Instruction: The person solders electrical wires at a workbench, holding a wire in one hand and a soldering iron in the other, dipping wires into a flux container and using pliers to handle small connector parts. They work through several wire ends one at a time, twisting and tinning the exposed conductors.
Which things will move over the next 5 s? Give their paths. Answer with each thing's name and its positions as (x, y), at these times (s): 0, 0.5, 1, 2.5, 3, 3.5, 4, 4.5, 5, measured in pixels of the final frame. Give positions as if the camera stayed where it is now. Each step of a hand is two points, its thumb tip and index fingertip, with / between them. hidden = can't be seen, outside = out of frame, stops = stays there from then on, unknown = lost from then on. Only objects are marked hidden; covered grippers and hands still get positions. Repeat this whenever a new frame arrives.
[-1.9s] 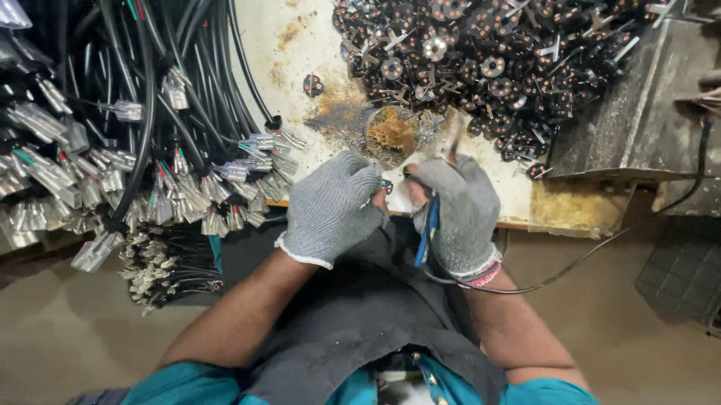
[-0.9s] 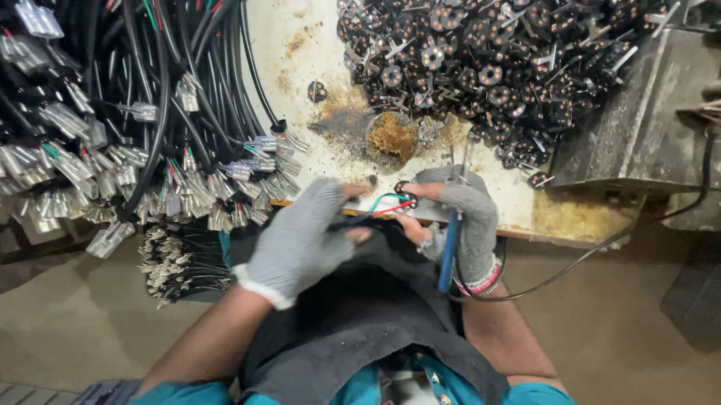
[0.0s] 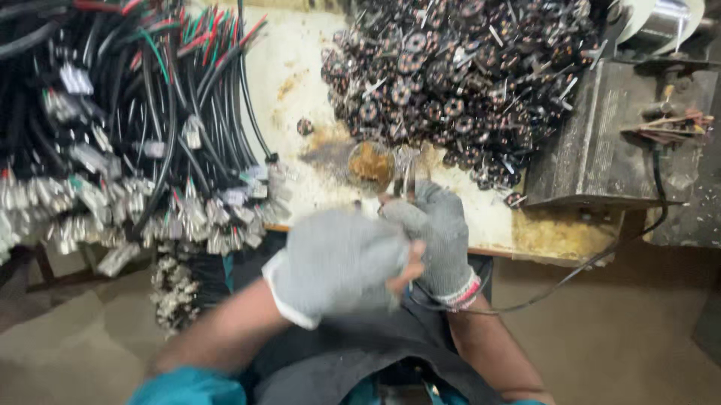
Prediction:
blue-handled soldering iron: (409, 208) (403, 232) (400, 235) (446, 260) (443, 251) (443, 247) (442, 243) (421, 240) (408, 239)
black cable with red and green wires: hidden (182, 113) (155, 138) (344, 251) (351, 249) (355, 239) (342, 229) (332, 180) (326, 199)
left hand: (402, 244)/(386, 236) (216, 130)/(172, 96) (204, 171)/(199, 142) (368, 262)/(362, 250) (370, 258)/(366, 247) (366, 247)/(362, 236) (355, 222)/(340, 223) (358, 187)/(338, 180) (351, 199)/(337, 197)
right hand: (391, 228)/(390, 200) (379, 228)/(376, 222) (374, 223)/(386, 234) (386, 255)/(394, 249) (385, 249)/(392, 245) (385, 238)/(393, 238) (388, 217)/(403, 210) (386, 221)/(390, 218) (368, 230)/(384, 226)

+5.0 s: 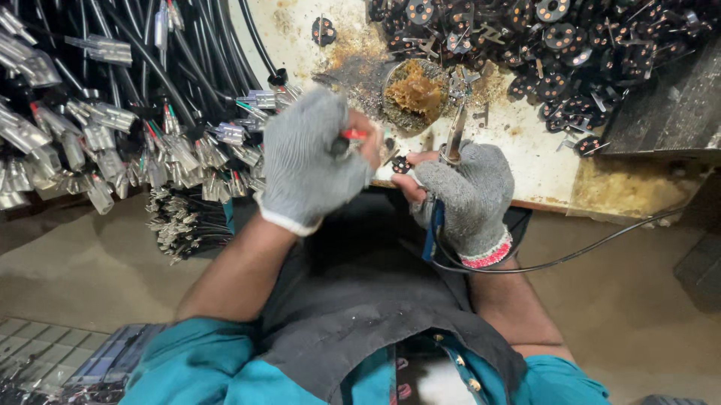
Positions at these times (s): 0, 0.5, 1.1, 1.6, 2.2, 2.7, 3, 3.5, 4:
blue-handled soldering iron: (443, 189) (454, 222) (449, 231) (439, 235) (449, 237) (438, 236) (474, 226) (468, 192) (469, 203)
black cable with red and green wires: (347, 137) (381, 175) (385, 176) (389, 175) (389, 174) (391, 172) (391, 172) (392, 173) (398, 184)
left hand: (379, 138)/(361, 134) (387, 179)/(386, 170) (390, 183)/(382, 166) (395, 185)/(383, 167) (396, 184)/(383, 167) (395, 180)/(385, 163) (393, 178)/(384, 164) (394, 182)/(383, 165) (391, 186)/(388, 176)
right hand: (395, 175)/(416, 172) (420, 231)/(440, 192) (425, 220)/(426, 208) (414, 221)/(421, 224) (420, 219)/(424, 220) (416, 219)/(433, 238) (447, 221)/(459, 202) (419, 187)/(447, 162) (410, 185)/(423, 183)

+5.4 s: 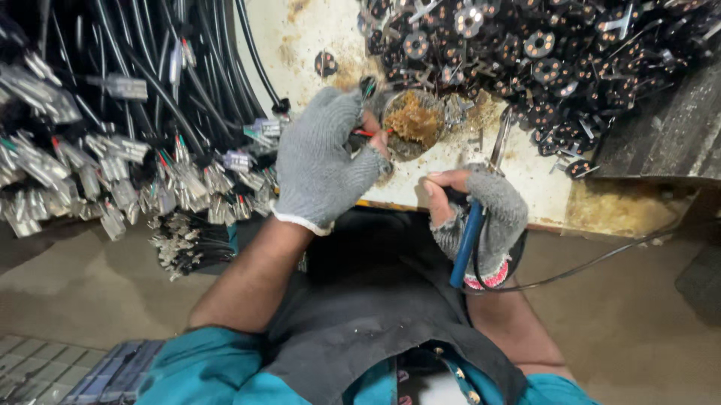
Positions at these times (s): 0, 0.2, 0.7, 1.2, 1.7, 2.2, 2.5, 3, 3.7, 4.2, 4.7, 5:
blue-handled soldering iron: (479, 205) (480, 206) (472, 211) (445, 229) (441, 211) (440, 209) (439, 209) (446, 249) (435, 248) (451, 250) (435, 246) (437, 247)
black cable with red and green wires: (358, 133) (357, 133) (356, 196) (379, 250) (376, 189) (382, 184) stops
round black contact disc: (367, 85) (362, 84) (380, 146) (389, 165) (396, 181) (397, 177) stops
left hand: (385, 141)/(366, 134) (383, 140)/(365, 136) (373, 200)/(361, 194) (377, 259)/(372, 247) (385, 196)/(371, 186) (393, 192)/(378, 182) (391, 190)/(380, 177) (392, 189)/(381, 182) (401, 187)/(386, 181) stops
right hand: (431, 180)/(457, 177) (432, 185)/(457, 180) (422, 194)/(433, 176) (409, 205)/(407, 195) (400, 195)/(408, 180) (401, 195)/(409, 175) (400, 193)/(407, 174) (417, 239)/(425, 220) (416, 226)/(427, 251) (429, 233)/(429, 219) (413, 232)/(425, 252) (414, 236)/(420, 239)

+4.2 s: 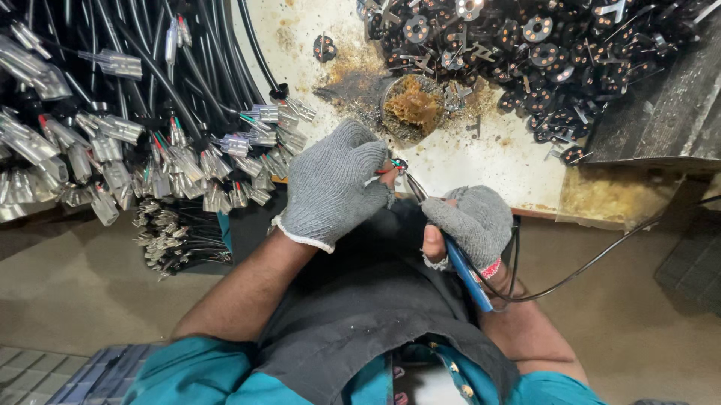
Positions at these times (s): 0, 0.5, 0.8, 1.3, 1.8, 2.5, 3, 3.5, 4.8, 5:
blue-handled soldering iron: (448, 239) (431, 237) (433, 238) (450, 239) (570, 165) (481, 206) (475, 168) (442, 206) (469, 201) (442, 187)
black cable with red and green wires: (381, 172) (381, 173) (381, 172) (382, 171) (380, 170) (383, 171) (382, 170) (383, 168) (356, 31) hidden
round black contact disc: hidden hidden hidden hidden hidden (441, 177) (442, 145) (437, 153) (421, 160) (435, 148)
left hand: (395, 175)/(378, 170) (395, 175)/(381, 170) (395, 174)/(381, 170) (392, 173)/(381, 169) (392, 175)/(378, 171) (394, 175)/(380, 170) (392, 173)/(382, 166) (393, 172)/(383, 165) (317, 54)/(304, 48) unknown
right hand: (425, 222)/(426, 208) (409, 223)/(421, 243) (410, 228)/(416, 230) (427, 224)/(436, 201) (547, 135)/(567, 129) (443, 184)/(459, 173) (448, 145)/(459, 133) (426, 182)/(429, 173) (441, 172)/(448, 155) (430, 175)/(421, 161)

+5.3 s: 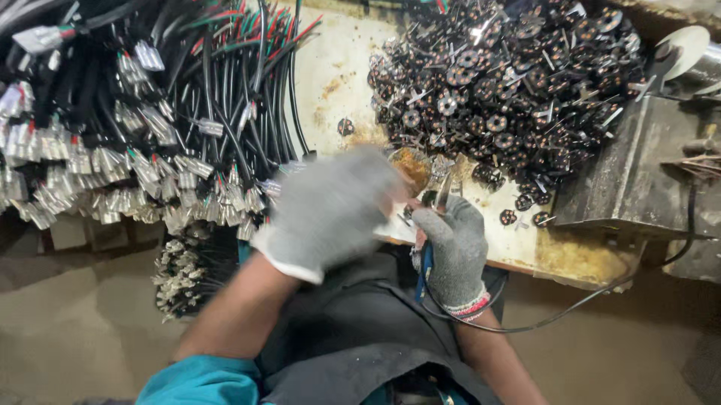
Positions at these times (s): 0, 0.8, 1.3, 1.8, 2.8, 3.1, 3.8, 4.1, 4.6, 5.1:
blue-handled soldering iron: (431, 236) (430, 246) (491, 285) (445, 287) (462, 269) (457, 270) (468, 241) (447, 242) (436, 242) (441, 255)
black cable with red and green wires: hidden hidden (365, 267) (385, 268) (375, 260) (375, 257) (377, 189) (369, 182) (368, 180) (368, 226)
round black contact disc: (410, 210) (402, 216) (402, 214) (402, 214) (402, 214) (402, 214) (402, 214) (402, 215) (401, 214) (394, 221)
left hand: (393, 196)/(398, 182) (245, 138)/(241, 90) (311, 298)/(336, 267) (384, 265)/(375, 266) (391, 273)/(389, 260) (385, 273)/(381, 257) (384, 206)/(376, 196) (383, 190)/(369, 179) (386, 184)/(369, 178) (380, 232)/(374, 222)
right hand: (420, 229)/(423, 210) (403, 228)/(412, 214) (436, 267)/(449, 259) (397, 264)/(390, 266) (402, 254)/(408, 254) (401, 254)/(408, 256) (423, 219)/(441, 219) (414, 222)/(420, 219) (409, 228)/(413, 211) (400, 246)/(419, 228)

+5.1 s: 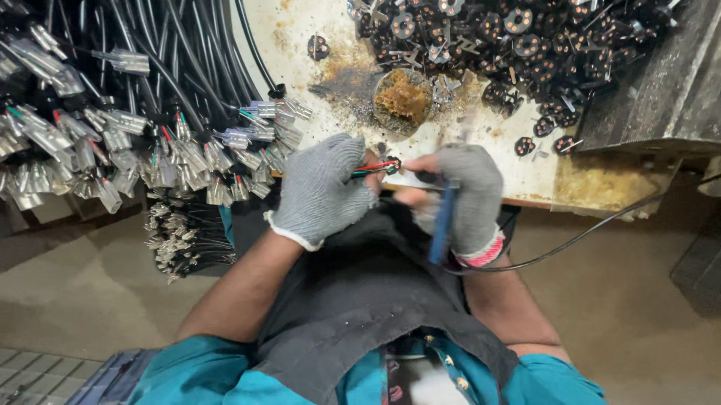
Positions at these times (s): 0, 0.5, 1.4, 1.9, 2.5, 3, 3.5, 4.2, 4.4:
blue-handled soldering iron: (448, 197) (453, 212) (437, 232) (449, 228) (438, 233) (441, 233) (473, 209) (450, 186) (476, 201)
black cable with red and green wires: (363, 171) (377, 174) (383, 171) (385, 170) (386, 171) (386, 169) (386, 169) (381, 172) (389, 180)
left hand: (377, 176)/(369, 165) (381, 177)/(375, 165) (389, 182)/(378, 163) (390, 180)/(379, 163) (394, 181)/(381, 164) (393, 180)/(381, 161) (389, 177)/(379, 164) (391, 194)/(381, 165) (389, 185)/(381, 174)
right hand: (402, 192)/(422, 167) (422, 224)/(435, 181) (414, 219)/(410, 204) (418, 217)/(423, 196) (414, 209)/(422, 221) (415, 214)/(428, 232) (434, 212)/(457, 173) (413, 176)/(430, 166) (438, 189)/(472, 169)

